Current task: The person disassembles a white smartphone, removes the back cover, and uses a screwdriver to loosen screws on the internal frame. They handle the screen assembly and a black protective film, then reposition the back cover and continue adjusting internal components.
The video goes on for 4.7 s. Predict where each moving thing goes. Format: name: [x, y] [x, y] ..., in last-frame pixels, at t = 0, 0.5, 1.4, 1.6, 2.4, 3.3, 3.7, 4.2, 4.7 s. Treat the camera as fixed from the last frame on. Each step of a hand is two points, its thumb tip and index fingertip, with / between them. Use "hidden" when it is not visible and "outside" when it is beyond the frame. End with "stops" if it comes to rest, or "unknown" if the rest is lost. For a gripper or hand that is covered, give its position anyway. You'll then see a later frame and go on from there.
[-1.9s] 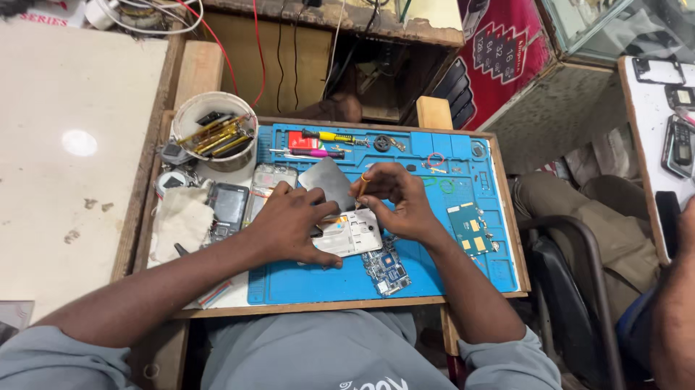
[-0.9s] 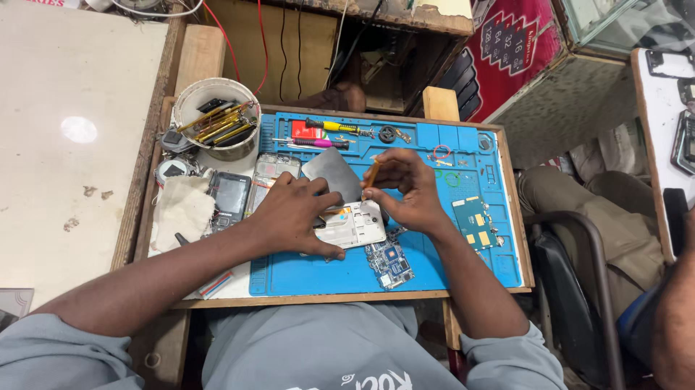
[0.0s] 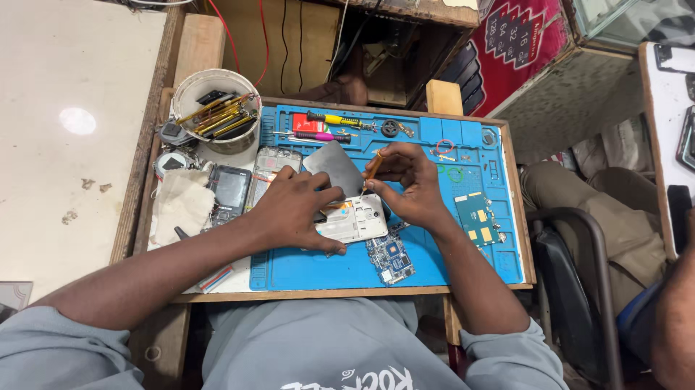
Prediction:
orange precision screwdriver: [372, 168] [373, 169] [371, 168] [374, 166] [375, 164] [381, 158] stops
right hand: [369, 186]/[382, 155] [368, 187]/[381, 155] [362, 185]/[376, 151] [367, 181]/[381, 146] [368, 178]/[386, 145] [371, 171]/[391, 137] [380, 163]/[398, 129] [380, 160]/[395, 123] [376, 163]/[390, 126]

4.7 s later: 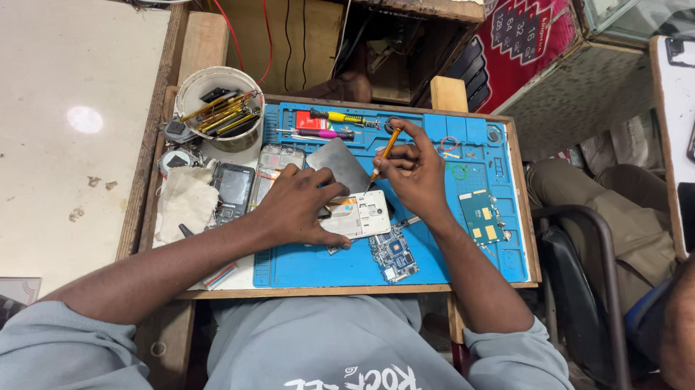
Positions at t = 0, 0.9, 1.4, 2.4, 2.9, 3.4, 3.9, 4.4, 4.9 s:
orange precision screwdriver: [386, 154] [390, 152] [383, 154] [384, 155] [382, 157] [375, 163] stops
right hand: [379, 160]/[393, 123] [384, 155]/[398, 120] [377, 162]/[388, 122] [378, 162]/[390, 122] [377, 165]/[388, 125] [369, 174]/[380, 142] [368, 187]/[379, 153] [368, 180]/[378, 154] [370, 179]/[382, 155]

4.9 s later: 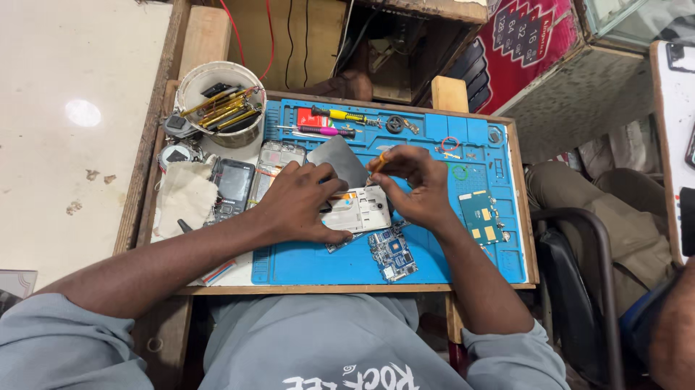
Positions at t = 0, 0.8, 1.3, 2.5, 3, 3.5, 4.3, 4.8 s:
white smartphone: [351, 211] [351, 212] [351, 211] [350, 212] [348, 204] [351, 197] [349, 209] [348, 212]
orange precision screwdriver: [378, 166] [375, 171] [370, 170] [381, 163] [408, 154] [423, 146] [412, 146] [411, 147]
left hand: [346, 242]/[340, 190] [347, 243]/[339, 191] [346, 243]/[339, 193] [345, 247]/[339, 190] [342, 221]/[345, 188] [338, 211]/[345, 195] [343, 236]/[352, 189] [340, 244]/[360, 188]
right hand: [372, 177]/[385, 154] [367, 178]/[381, 157] [370, 180]/[378, 160] [374, 175]/[393, 143] [398, 164]/[435, 127] [411, 154]/[454, 118] [400, 157]/[434, 117] [401, 157]/[432, 118]

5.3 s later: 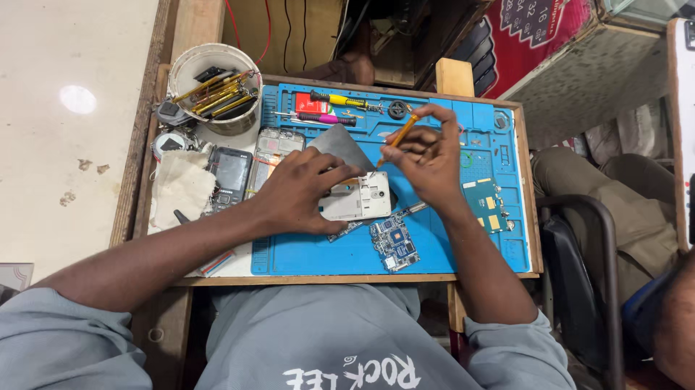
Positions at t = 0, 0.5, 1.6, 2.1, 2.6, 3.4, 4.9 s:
white smartphone: [350, 198] [353, 199] [357, 187] [356, 172] [347, 157] [356, 192] [343, 174]
orange precision screwdriver: [399, 138] [390, 140] [427, 124] [424, 131] [442, 128] [403, 158] [422, 167]
left hand: [340, 227]/[358, 171] [344, 230]/[362, 174] [347, 210]/[350, 184] [344, 181]/[347, 170] [317, 145]/[337, 150] [345, 184]/[365, 175] [362, 204]/[344, 150]
right hand: [389, 149]/[417, 112] [386, 146]/[404, 113] [436, 112]/[443, 95] [431, 121]/[432, 117] [463, 114]/[451, 118] [420, 140]/[413, 144] [442, 164]/[426, 160]

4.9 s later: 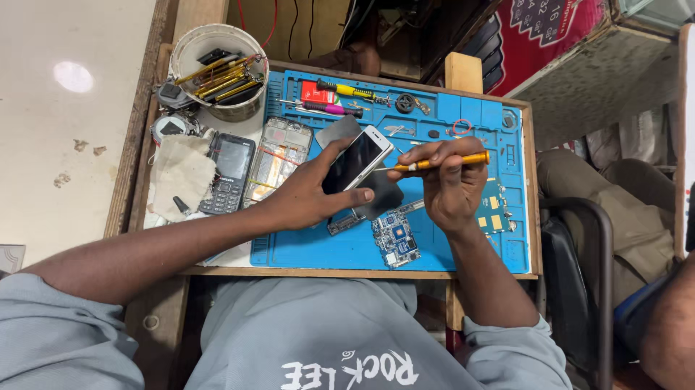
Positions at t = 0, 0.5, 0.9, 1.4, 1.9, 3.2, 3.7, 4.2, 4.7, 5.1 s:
white smartphone: [351, 166] [350, 164] [349, 161] [349, 155] [361, 143] [352, 176] [349, 176] [351, 180] [352, 183] [346, 181]
orange precision screwdriver: [434, 164] [434, 160] [436, 180] [428, 188] [386, 168] [413, 159] [410, 158] stops
left hand: [370, 198]/[352, 141] [368, 196]/[350, 138] [361, 198]/[342, 133] [358, 195]/[342, 118] [358, 190]/[347, 112] [355, 202]/[380, 149] [352, 196]/[376, 146] [351, 203]/[377, 151] stops
right hand: [455, 161]/[438, 156] [451, 160]/[437, 154] [417, 179]/[416, 170] [399, 178]/[407, 173] [370, 172]/[373, 168] [421, 152]/[406, 158] [417, 156]/[402, 158] [409, 152]/[398, 158] [406, 140]/[398, 158] [414, 148]/[402, 157]

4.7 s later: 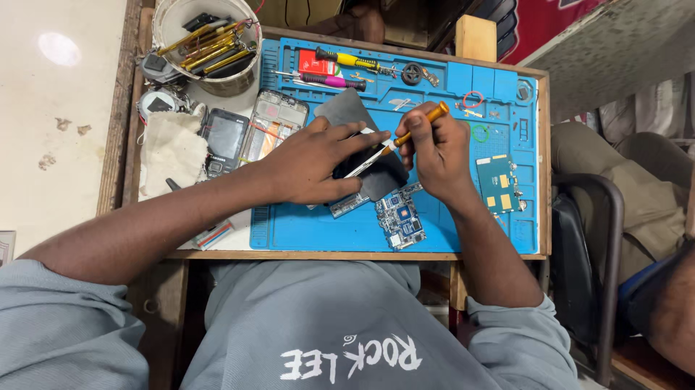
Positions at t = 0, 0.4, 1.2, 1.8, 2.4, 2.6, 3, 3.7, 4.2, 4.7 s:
white smartphone: [354, 161] [348, 159] [347, 160] [346, 160] [346, 154] [347, 158] [349, 160] [343, 153] stops
orange precision screwdriver: [410, 133] [414, 135] [422, 130] [422, 137] [409, 147] [401, 138] [401, 135] [419, 128] [419, 129] [403, 144]
left hand: [353, 187]/[381, 132] [349, 185]/[379, 128] [346, 184]/[381, 128] [346, 185]/[380, 129] [348, 177]/[373, 122] [348, 179]/[372, 126] [350, 181]/[373, 128] [344, 179]/[368, 126] stops
right hand: [415, 115]/[404, 133] [423, 123]/[408, 133] [435, 115]/[416, 128] [423, 130]/[413, 133] [384, 146]/[386, 140] [386, 134]/[386, 139] [387, 131]/[385, 140] [412, 124]/[405, 125] [410, 126]/[403, 126] [390, 146]/[385, 144]

